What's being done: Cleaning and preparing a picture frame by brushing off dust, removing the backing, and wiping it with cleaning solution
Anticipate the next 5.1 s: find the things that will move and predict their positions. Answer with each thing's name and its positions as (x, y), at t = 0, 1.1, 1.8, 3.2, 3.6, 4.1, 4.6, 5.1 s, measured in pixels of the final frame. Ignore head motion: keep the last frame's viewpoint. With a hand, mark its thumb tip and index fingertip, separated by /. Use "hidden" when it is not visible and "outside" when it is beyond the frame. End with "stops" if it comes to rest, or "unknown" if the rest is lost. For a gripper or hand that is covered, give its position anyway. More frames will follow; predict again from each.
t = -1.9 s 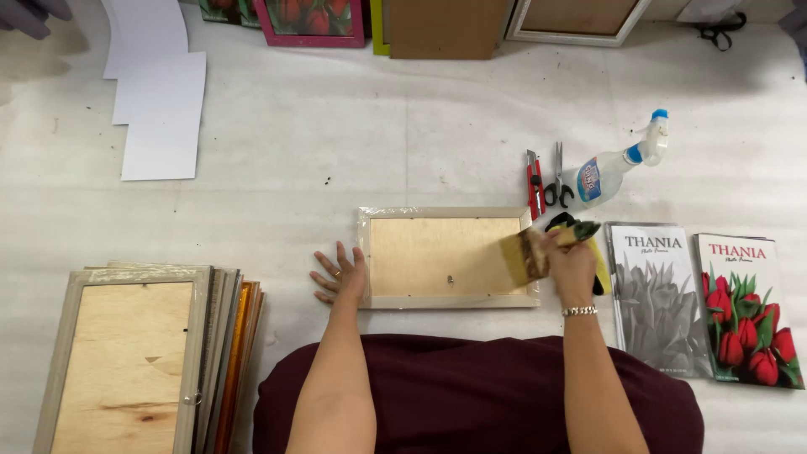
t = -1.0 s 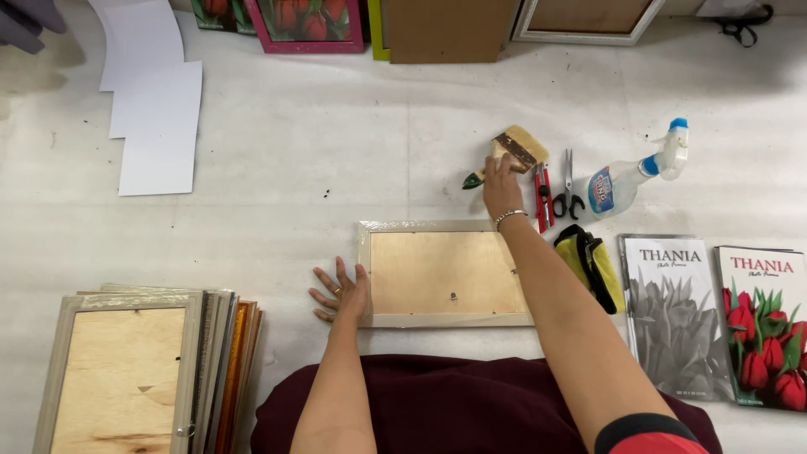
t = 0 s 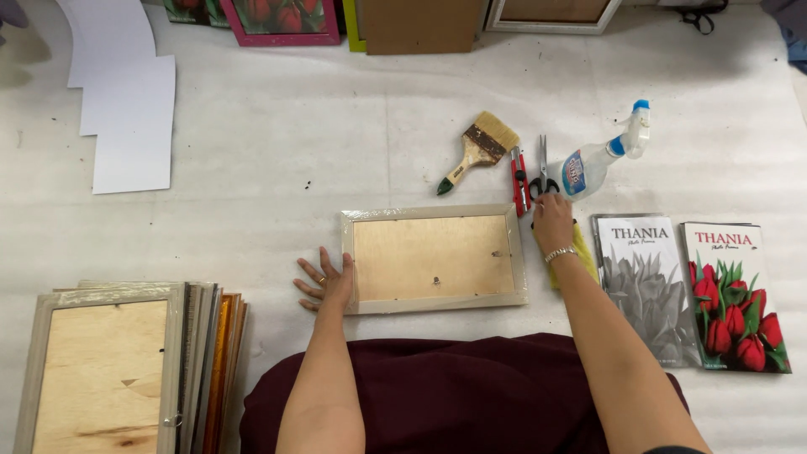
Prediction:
red utility knife: (520, 182) (533, 229) (521, 251) (533, 282) (499, 249) (479, 227) (498, 213) (502, 277)
right hand: (538, 207)/(538, 203) (537, 264)/(524, 230) (519, 248)/(517, 242) (533, 267)/(529, 265) (497, 256)/(497, 242) (483, 232)/(482, 219) (485, 219)/(483, 212) (499, 281)/(497, 271)

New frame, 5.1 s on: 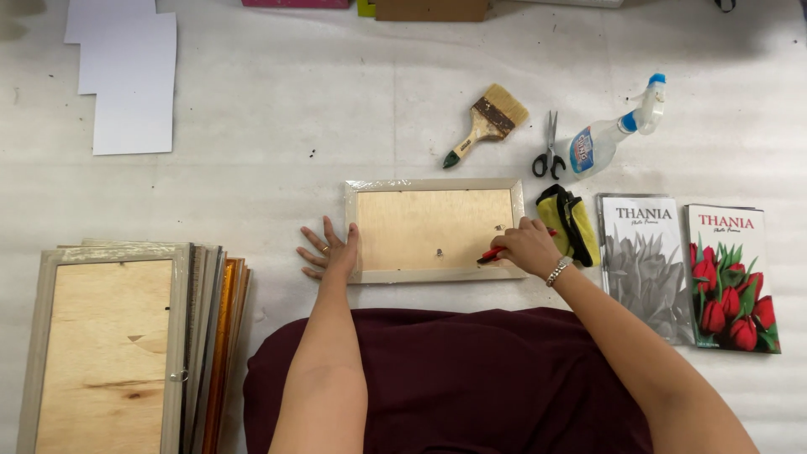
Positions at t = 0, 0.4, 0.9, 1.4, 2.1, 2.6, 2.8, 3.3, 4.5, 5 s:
red utility knife: (502, 251) (503, 256) (474, 264) (432, 259) (421, 210) (411, 194) (412, 187) (390, 246) (488, 240) (531, 234)
right hand: (499, 255)/(498, 245) (495, 259)/(491, 257) (464, 265)/(462, 264) (417, 264)/(415, 263) (412, 215)/(421, 200) (415, 195)/(413, 191) (408, 185)/(408, 185) (377, 247)/(379, 230) (484, 247)/(481, 232) (521, 245)/(536, 241)

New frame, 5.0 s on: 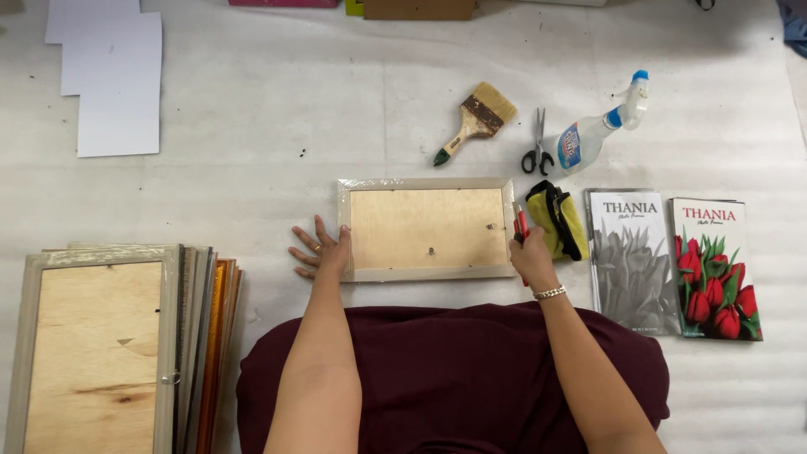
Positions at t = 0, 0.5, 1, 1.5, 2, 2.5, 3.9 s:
right hand: (511, 242)/(526, 237) (505, 245)/(514, 217) (505, 244)/(513, 217) (508, 237)/(512, 218) (520, 226)/(515, 215) (515, 222)/(522, 223) (498, 216)/(507, 229)

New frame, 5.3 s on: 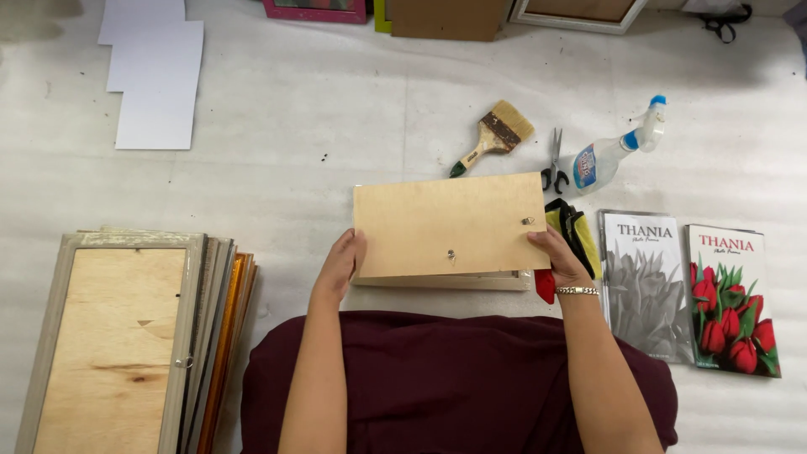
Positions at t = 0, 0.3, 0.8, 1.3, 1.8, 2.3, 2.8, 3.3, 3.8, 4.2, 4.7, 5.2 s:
red utility knife: (545, 282) (541, 261) (532, 268) (535, 242) (516, 264) (460, 274) (627, 226) (684, 238) (532, 258) (523, 271) (531, 263) (584, 235)
plywood backing board: (450, 226) (368, 167) (317, 200) (312, 216) stops
clear plastic sheet: hidden (441, 236) (441, 236) (441, 236) (442, 236) (491, 247) (576, 235) (619, 244) (628, 242) stops
beige cardboard sheet: hidden (444, 236) (444, 236) (444, 236) (444, 236) (444, 236) (444, 236) (444, 236) (444, 236) (442, 239) (450, 238) (497, 234)
left hand: (364, 229)/(357, 225) (317, 237)/(319, 232) (311, 264)/(300, 270) (327, 284)/(309, 289) (399, 260)/(383, 233) (442, 281)/(450, 277) (403, 244)/(402, 233) (392, 245)/(391, 234) (390, 253)/(379, 232) (400, 263)/(374, 235) (389, 258)/(379, 238) (391, 244)/(385, 230)
right hand: (532, 237)/(530, 221) (547, 216)/(537, 228) (522, 226)/(524, 232) (525, 246)/(526, 242) (487, 261)/(501, 235) (453, 280)/(449, 262) (619, 232)/(626, 225) (673, 234)/(701, 219) (513, 250)/(519, 245) (510, 262)/(513, 259) (514, 252)/(522, 250) (569, 244)/(573, 229)

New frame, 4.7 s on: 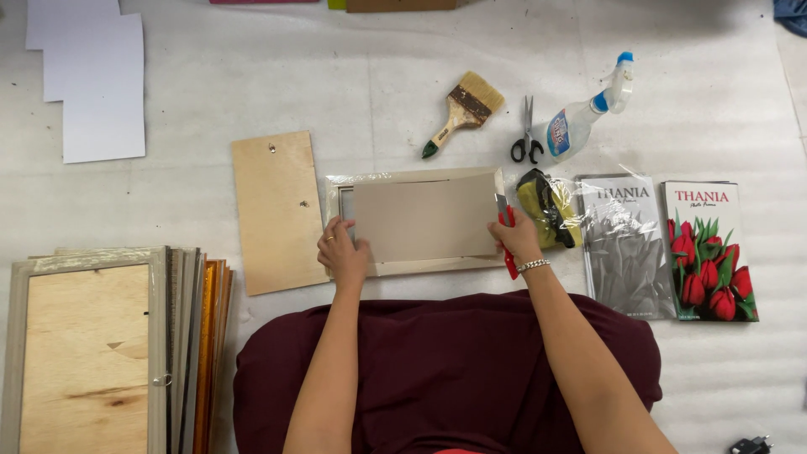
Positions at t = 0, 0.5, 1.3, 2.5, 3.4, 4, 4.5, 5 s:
red utility knife: (508, 236) (562, 203) (734, 298) (575, 235) (549, 216) (528, 149) (506, 98) (506, 98)
clear plastic sheet: (593, 214) (593, 214) (593, 214) (597, 205) (558, 200) (570, 189) (589, 191) (589, 191)
beige cardboard sheet: (426, 218) (471, 211) (721, 223) (714, 249) stops
left hand: (366, 244)/(354, 225) (366, 231)/(358, 217) (346, 232)/(345, 221) (350, 224)/(349, 216) stops
right hand: (491, 227)/(498, 224) (543, 214)/(547, 198) (732, 288)/(752, 296) (567, 255)/(571, 249) (530, 223)/(543, 206) (527, 153)/(524, 144) (519, 118)/(534, 104) (530, 181)/(536, 167)

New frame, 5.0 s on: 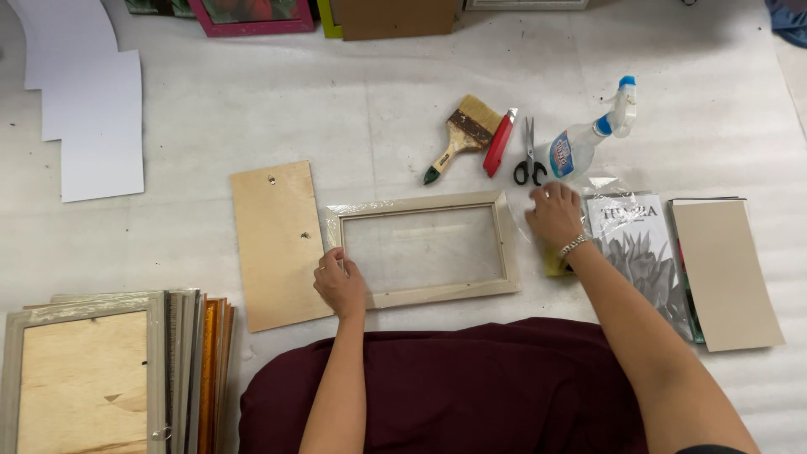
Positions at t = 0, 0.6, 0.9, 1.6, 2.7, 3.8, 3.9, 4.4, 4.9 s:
wide wooden paintbrush: (464, 135) (467, 131) (483, 146) (491, 240) (482, 226) (490, 171) (489, 183) (498, 191) (501, 270)
right hand: (531, 211)/(535, 196) (445, 176)/(435, 164) (483, 139)/(490, 127) (495, 248)/(502, 235) (484, 229)/(490, 233) (482, 175)/(485, 162) (485, 179)/(495, 184) (500, 192)/(503, 191) (493, 269)/(500, 261)

